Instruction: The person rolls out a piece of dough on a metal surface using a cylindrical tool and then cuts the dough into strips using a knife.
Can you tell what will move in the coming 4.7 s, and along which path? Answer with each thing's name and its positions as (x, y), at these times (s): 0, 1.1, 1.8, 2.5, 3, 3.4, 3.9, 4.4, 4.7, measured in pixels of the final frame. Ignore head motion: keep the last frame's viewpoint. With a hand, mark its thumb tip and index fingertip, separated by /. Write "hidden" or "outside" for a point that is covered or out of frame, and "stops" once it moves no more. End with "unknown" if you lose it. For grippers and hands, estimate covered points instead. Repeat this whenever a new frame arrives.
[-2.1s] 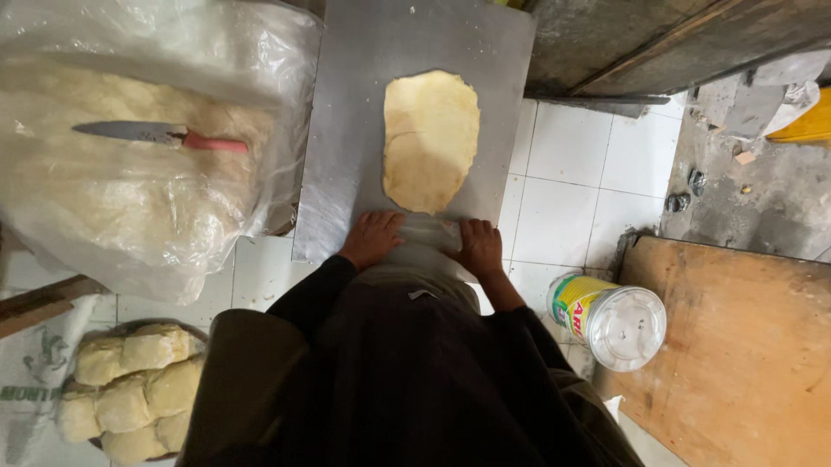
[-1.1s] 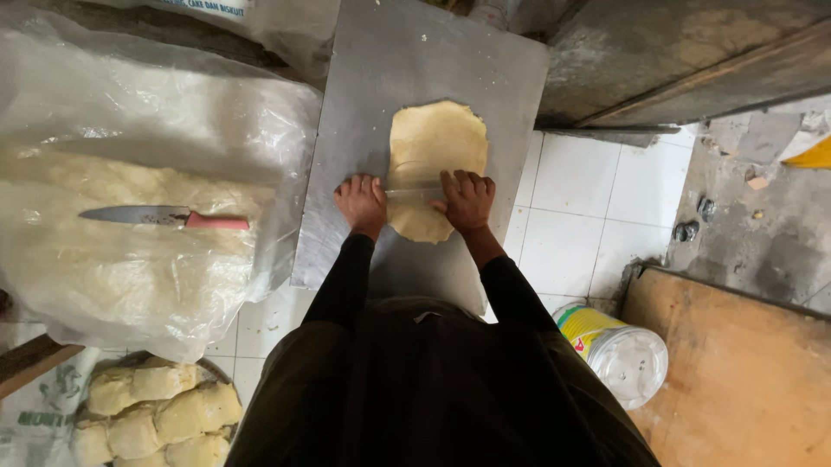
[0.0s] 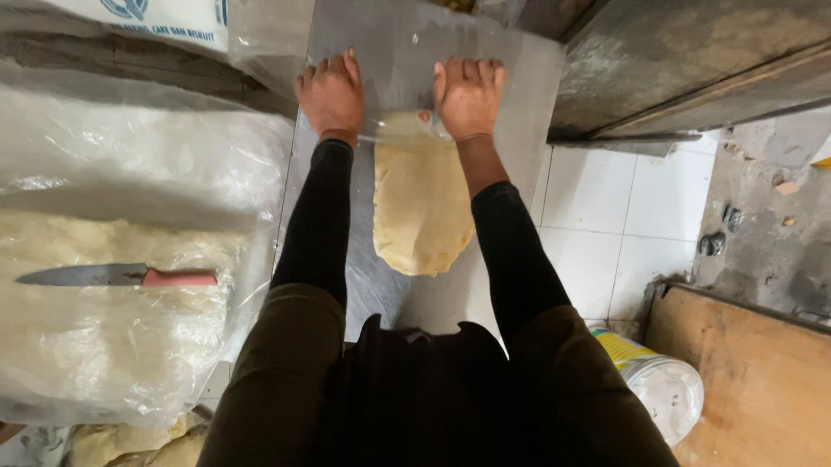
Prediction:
flattened oval piece of dough: (422, 195) (422, 195) (422, 195) (422, 195) (422, 195) (422, 195) (452, 190) (456, 188) (490, 182)
clear glass bottle (rolling pin): (400, 126) (454, 212) (495, 296) (154, 189) (152, 183) (170, 186) (182, 180) stops
left hand: (347, 52)/(343, 71) (397, 221)/(380, 191) (449, 338)/(433, 316) (222, 190)/(213, 196) (196, 157)/(204, 170) (206, 165)/(195, 172) (409, 149)/(396, 126) (436, 142)/(423, 133) (458, 138)/(453, 118)
right hand: (439, 65)/(450, 66) (489, 200)/(512, 177) (475, 298)/(479, 286) (452, 272)/(454, 259) (469, 295)/(470, 286) (472, 297)/(474, 288) (506, 165)/(524, 159) (488, 167)/(504, 165) (531, 172)/(540, 168)

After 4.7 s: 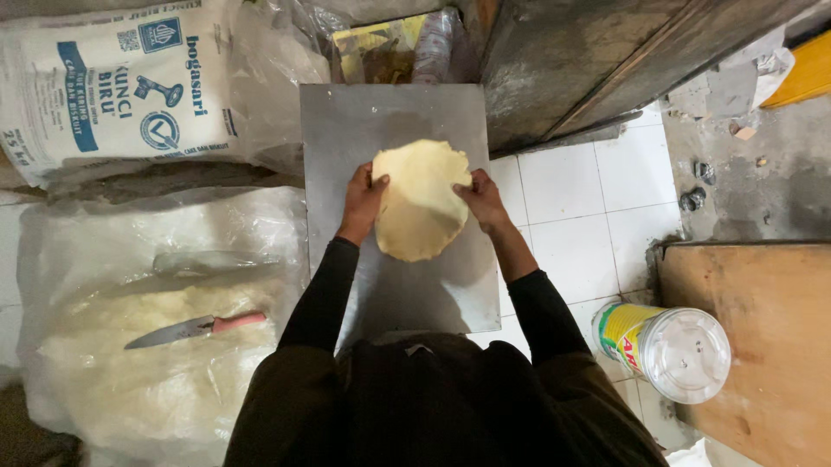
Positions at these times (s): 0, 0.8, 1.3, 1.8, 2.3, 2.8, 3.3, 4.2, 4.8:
flattened oval piece of dough: (421, 200) (408, 217) (397, 213) stops
clear glass bottle (rolling pin): (208, 261) (208, 261) (193, 274) (194, 273) (252, 264) (381, 265) (365, 264) (335, 255) (333, 214)
left hand: (388, 176)/(382, 164) (283, 293)/(275, 282) (222, 255)/(195, 276) (212, 243)/(219, 260) (270, 298)/(236, 270) (362, 284)/(371, 251) (360, 277)/(346, 246) (339, 266)/(333, 244) (331, 202)/(330, 209)
right hand: (453, 185)/(460, 181) (445, 276)/(442, 259) (396, 285)/(402, 250) (395, 289)/(405, 252) (411, 263)/(418, 241) (403, 278)/(408, 249) (382, 279)/(392, 242) (354, 262)/(361, 241) (355, 202)/(361, 201)

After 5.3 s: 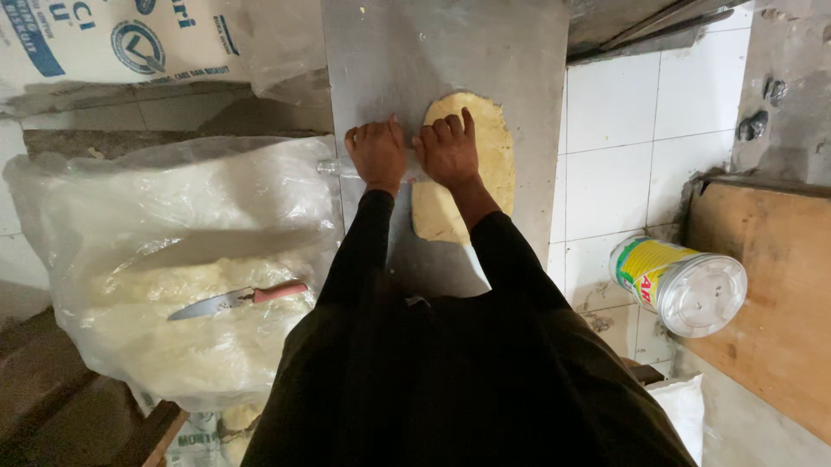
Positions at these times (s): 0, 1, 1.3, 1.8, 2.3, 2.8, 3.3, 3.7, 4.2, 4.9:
clear glass bottle (rolling pin): (405, 169) (431, 202) (428, 175) (432, 119) (428, 97) (440, 170) (455, 203) (457, 143) (456, 115) (458, 84)
left hand: (394, 118)/(389, 132) (420, 207)/(406, 184) (402, 159)/(397, 156) (398, 81)/(393, 96) (395, 28)/(387, 48) (440, 181)/(421, 155) (442, 206)/(431, 183) (433, 129)/(427, 129) (433, 90)/(427, 93) (435, 51)/(425, 55)
right hand: (416, 138)/(425, 133) (453, 197)/(465, 176) (455, 156)/(462, 149) (470, 106)/(479, 99) (471, 51)/(483, 55) (459, 189)/(473, 154) (461, 211)/(484, 178) (483, 130)/(494, 117) (490, 103)/(498, 99) (481, 78)/(502, 55)

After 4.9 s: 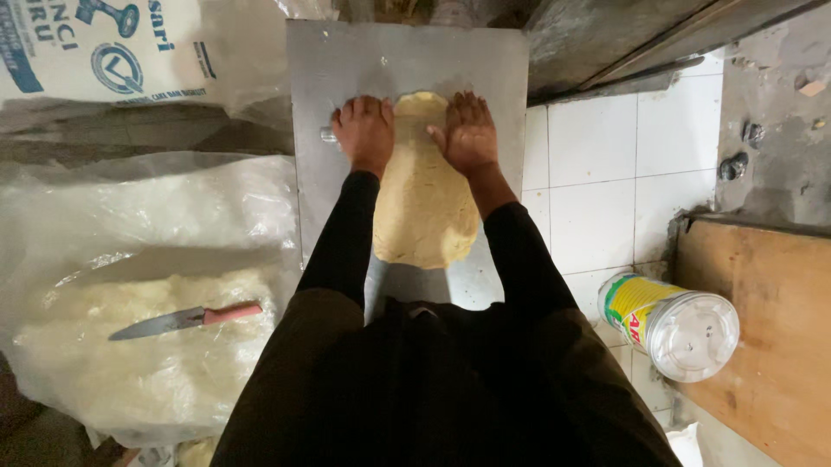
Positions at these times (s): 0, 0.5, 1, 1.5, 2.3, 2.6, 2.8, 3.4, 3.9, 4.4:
clear glass bottle (rolling pin): (409, 132) (404, 239) (401, 260) (405, 228) (411, 142) (410, 157) (407, 179) (438, 242) (437, 209) (441, 180)
left hand: (385, 102)/(377, 105) (388, 232)/(384, 224) (389, 249)/(386, 243) (386, 205)/(382, 205) (389, 112)/(385, 125) (392, 124)/(387, 136) (398, 170)/(386, 161) (426, 247)/(415, 224) (422, 193)/(416, 191) (420, 157)/(415, 160)
right hand: (430, 128)/(451, 108) (409, 249)/(435, 220) (414, 266)/(428, 241) (430, 230)/(440, 216) (430, 116)/(449, 119) (425, 134)/(446, 121) (415, 185)/(436, 156) (449, 256)/(470, 227) (471, 196)/(476, 195) (475, 167)/(479, 165)

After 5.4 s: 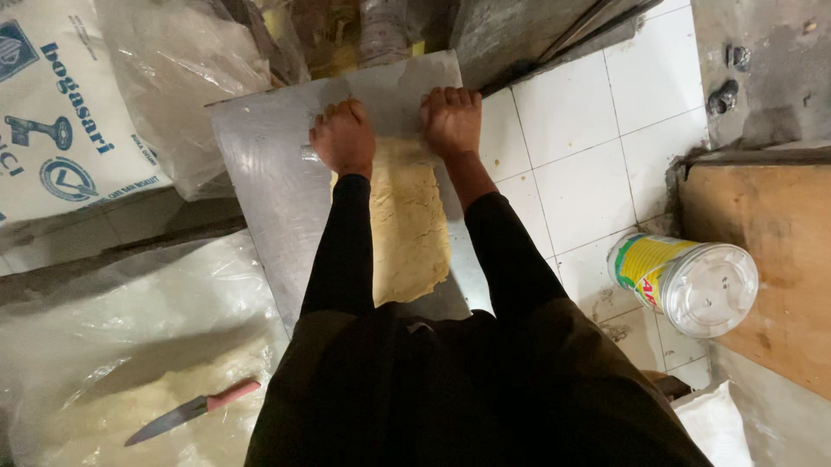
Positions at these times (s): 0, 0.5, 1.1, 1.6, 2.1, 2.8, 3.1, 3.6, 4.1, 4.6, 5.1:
clear glass bottle (rolling pin): (392, 149) (396, 178) (413, 239) (424, 268) (400, 295) (400, 288) (398, 259) (407, 304) (411, 268) (401, 242) (389, 208)
left hand: (350, 100)/(348, 115) (370, 160)/(365, 162) (395, 257)/(380, 241) (400, 282)/(390, 265) (383, 308)/(368, 286) (370, 273)/(364, 276) (358, 238)/(359, 247) (397, 308)/(374, 292) (394, 280)/(380, 261) (383, 238)/(378, 237) (366, 183)/(362, 190)
right hand: (427, 99)/(435, 102) (415, 160)/(435, 128) (428, 238)/(445, 206) (446, 279)/(459, 241) (427, 301)/(432, 267) (424, 273)/(433, 268) (423, 229)/(434, 230) (428, 308)/(436, 276) (434, 278)/(443, 251) (423, 231)/(430, 224) (408, 175)/(417, 178)

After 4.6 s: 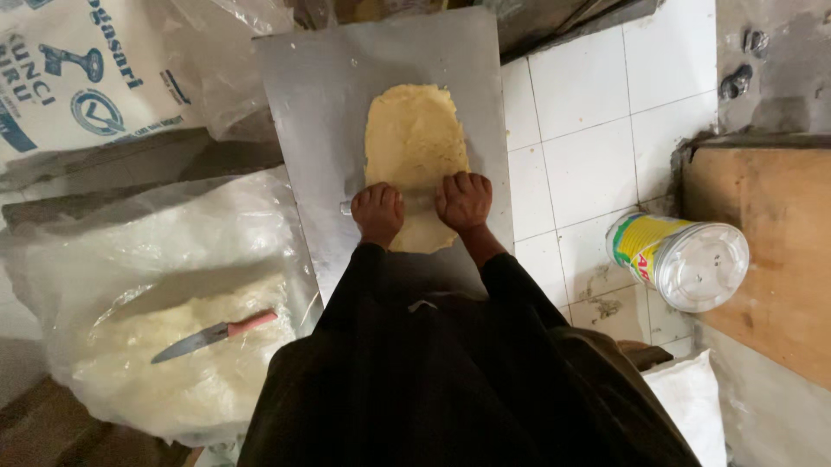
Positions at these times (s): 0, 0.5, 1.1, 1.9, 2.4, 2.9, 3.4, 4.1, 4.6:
clear glass bottle (rolling pin): (417, 202) (408, 167) (423, 206) (407, 208) (401, 191) (393, 159) (400, 154) (395, 91) (401, 117)
left hand: (399, 198)/(394, 196) (388, 141)/(383, 148) (414, 223)/(401, 192) (395, 192)/(393, 192) (396, 176)/(394, 173) (380, 130)/(377, 144) (400, 137)/(396, 136) (384, 36)/(383, 50) (399, 107)/(393, 100)
right hand: (439, 192)/(446, 186) (430, 136)/(438, 139) (453, 184)/(463, 183) (434, 187)/(434, 182) (430, 170)/(434, 168) (410, 143)/(418, 148) (416, 123)/(422, 127) (408, 40)/(422, 42) (410, 107)/(439, 90)

